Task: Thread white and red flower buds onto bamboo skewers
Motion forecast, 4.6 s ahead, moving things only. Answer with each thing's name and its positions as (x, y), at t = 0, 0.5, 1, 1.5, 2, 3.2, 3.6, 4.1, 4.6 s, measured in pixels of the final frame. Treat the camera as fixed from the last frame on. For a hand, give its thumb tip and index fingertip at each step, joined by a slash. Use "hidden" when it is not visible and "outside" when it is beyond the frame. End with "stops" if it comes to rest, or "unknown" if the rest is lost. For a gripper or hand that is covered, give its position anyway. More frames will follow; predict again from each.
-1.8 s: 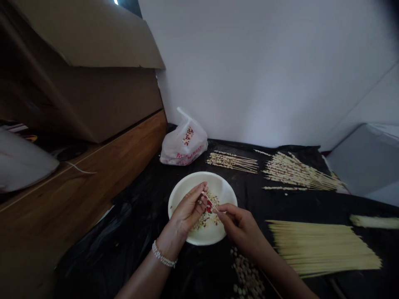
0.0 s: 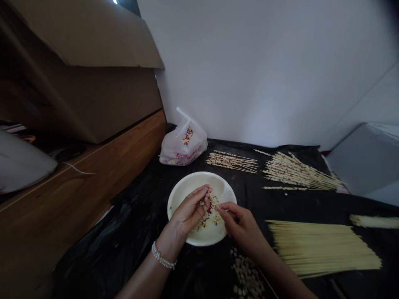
bamboo skewer: (231, 227) (230, 228) (228, 230) stops
left hand: (208, 190)/(207, 185) (209, 190)/(208, 186) (209, 189)/(209, 187) (211, 190)/(210, 190) (208, 188)/(206, 186) (204, 199)/(203, 184) (203, 190)/(202, 182) stops
right hand: (216, 209)/(214, 216) (217, 209)/(213, 216) (216, 210)/(211, 214) (215, 212)/(210, 218) (213, 214)/(210, 225) (214, 211)/(210, 220) stops

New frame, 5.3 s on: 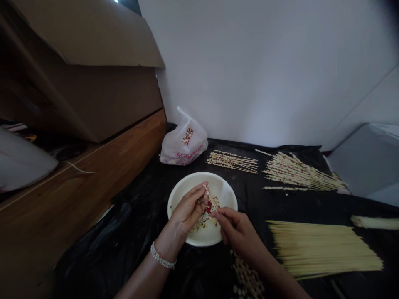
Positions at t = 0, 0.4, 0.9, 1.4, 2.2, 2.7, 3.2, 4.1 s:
left hand: (207, 189)/(205, 184) (207, 189)/(205, 184) (206, 189)/(204, 184) (207, 189)/(204, 185) (203, 184)/(205, 184) (207, 187)/(208, 186) (208, 189)/(208, 187) (209, 198)/(212, 185)
right hand: (213, 213)/(210, 222) (212, 213)/(210, 223) (212, 214)/(210, 224) (212, 213)/(209, 223) (210, 213)/(211, 227) (210, 213)/(212, 227) (211, 214)/(211, 226) (219, 207)/(219, 218)

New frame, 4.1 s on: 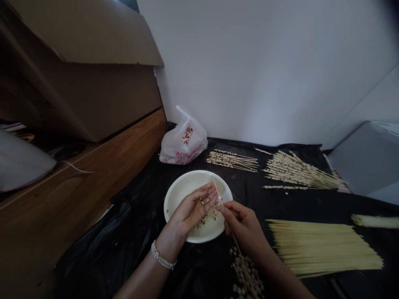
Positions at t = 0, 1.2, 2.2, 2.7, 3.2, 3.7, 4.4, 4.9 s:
left hand: (208, 197)/(211, 185) (201, 188)/(207, 183) (205, 188)/(205, 181) (205, 189)/(205, 182) (205, 188)/(205, 183) (198, 183)/(204, 182) (202, 185)/(205, 183) (205, 187)/(206, 185)
right hand: (218, 206)/(218, 218) (216, 208)/(216, 219) (210, 213)/(210, 227) (211, 213)/(208, 224) stops

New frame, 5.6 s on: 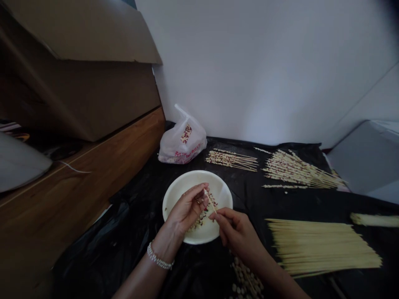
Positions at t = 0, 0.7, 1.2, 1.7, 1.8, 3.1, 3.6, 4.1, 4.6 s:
bamboo skewer: (223, 231) (225, 220) (227, 219) (227, 218) (228, 218) (228, 223) (228, 224) (229, 228) (219, 239)
left hand: (205, 186)/(206, 184) (221, 198)/(224, 200) (216, 215)/(220, 206) (224, 222)/(222, 225) (226, 225)/(221, 227) (195, 188)/(194, 181) (196, 188)/(199, 180) (197, 186)/(197, 181) (194, 191)/(190, 174)
right hand: (212, 213)/(209, 224) (217, 207)/(213, 216) (218, 204)/(214, 212) (219, 203)/(216, 210) (220, 202)/(216, 210) (218, 207)/(215, 215) (221, 215)/(217, 226) (222, 220)/(217, 230) (212, 234)/(209, 242)

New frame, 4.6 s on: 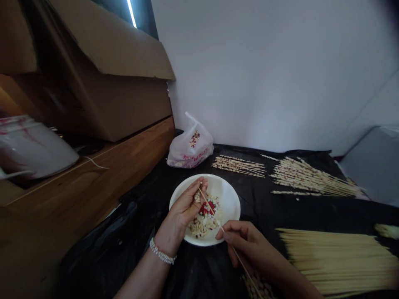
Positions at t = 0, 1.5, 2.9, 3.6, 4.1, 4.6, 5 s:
left hand: (201, 191)/(197, 175) (202, 192)/(200, 180) (207, 202)/(203, 180) (207, 204)/(205, 184) (206, 191)/(206, 181) (208, 185)/(206, 185) (212, 187)/(209, 187)
right hand: (220, 230)/(217, 241) (218, 230)/(216, 240) (219, 229)/(220, 241) (217, 227)/(221, 243) (218, 226)/(217, 239) (219, 227)/(217, 241) (222, 223)/(218, 233)

